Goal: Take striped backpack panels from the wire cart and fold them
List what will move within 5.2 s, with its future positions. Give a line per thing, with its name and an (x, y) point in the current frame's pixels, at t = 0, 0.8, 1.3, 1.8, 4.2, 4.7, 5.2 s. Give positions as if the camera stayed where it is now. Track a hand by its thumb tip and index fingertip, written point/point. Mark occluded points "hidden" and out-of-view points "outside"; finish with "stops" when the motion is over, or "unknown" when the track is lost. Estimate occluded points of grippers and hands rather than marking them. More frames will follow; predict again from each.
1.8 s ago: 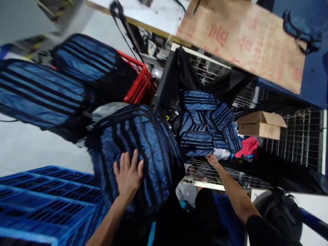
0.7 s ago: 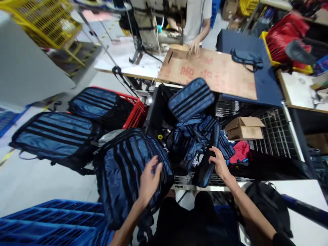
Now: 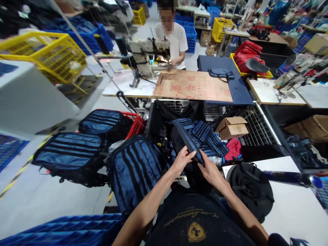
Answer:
blue striped backpack panel: (187, 143) (213, 149) (192, 141) (196, 164) (208, 148) (192, 155) (187, 161)
left hand: (197, 151)/(196, 148) (157, 153)/(157, 148) (182, 146)/(182, 141) unknown
right hand: (198, 164)/(198, 149) (227, 136)/(228, 135) (203, 154)/(201, 143) (216, 173)/(208, 151) (261, 125)/(256, 118) (212, 157)/(208, 150) (208, 137)/(210, 133)

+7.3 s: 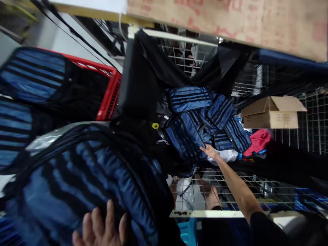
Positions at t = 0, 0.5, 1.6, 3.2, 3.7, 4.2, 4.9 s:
blue striped backpack panel: (82, 188) (86, 226) stops
blue striped backpack panel: (187, 135) (228, 162) hidden hidden hidden hidden hidden
left hand: (123, 216)/(107, 205) outside/(130, 224) unknown
right hand: (198, 148)/(200, 149) (257, 177)/(247, 165) unknown

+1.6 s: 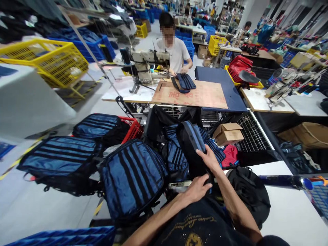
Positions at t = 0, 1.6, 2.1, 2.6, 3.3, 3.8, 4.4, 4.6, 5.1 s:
blue striped backpack panel: (194, 147) (227, 156) (214, 146) (186, 160) (189, 165) (194, 142) (201, 160) (204, 153) (189, 150)
left hand: (211, 184)/(211, 183) (123, 154)/(126, 155) (169, 145)/(167, 139) unknown
right hand: (198, 150)/(199, 145) (244, 134)/(244, 142) (229, 133)/(227, 143) (209, 150)/(206, 140) (209, 158)/(211, 156) (221, 141)/(219, 138) (224, 139)/(224, 136) (233, 132)/(235, 130) (217, 153)/(216, 144)

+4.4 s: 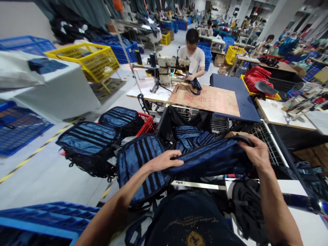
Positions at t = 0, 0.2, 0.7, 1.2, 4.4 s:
blue striped backpack panel: (213, 157) (216, 152) (203, 146) (200, 160) hidden
stack of blue striped backpack panels: (143, 169) (143, 169) (143, 169) (143, 169) (103, 91)
left hand: (184, 163)/(180, 163) (176, 160)/(174, 158) (164, 128)/(165, 124) (158, 144)/(160, 141) (87, 108)/(90, 107)
right hand: (238, 141)/(238, 139) (247, 137)/(249, 135) (229, 154)/(229, 145) (232, 151)/(232, 145) (115, 90)/(126, 91)

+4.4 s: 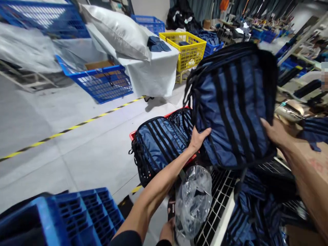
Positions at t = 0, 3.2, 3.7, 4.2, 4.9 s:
stack of blue striped backpack panels: (233, 109) (209, 138) stops
left hand: (210, 129)/(205, 122) outside outside unknown
right hand: (249, 114)/(250, 117) outside outside unknown

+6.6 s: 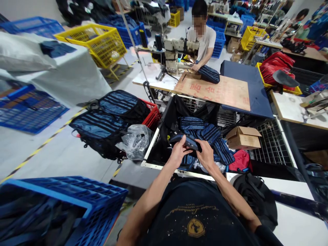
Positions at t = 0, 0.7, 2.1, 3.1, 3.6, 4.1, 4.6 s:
blue striped backpack panel: (186, 143) (191, 149) (215, 141) (193, 159) (185, 147) (195, 149) (198, 143)
left hand: (184, 135)/(188, 141) (181, 134)/(180, 139) (134, 129)/(129, 131) (176, 155)/(181, 154) (158, 135)/(167, 128) (185, 144)/(179, 145) (160, 139)/(156, 141)
right hand: (199, 150)/(194, 141) (207, 158)/(204, 150) (231, 131)/(229, 133) (207, 160)/(210, 157) (214, 133)/(212, 134) (210, 140)/(202, 133) (235, 125)/(232, 122)

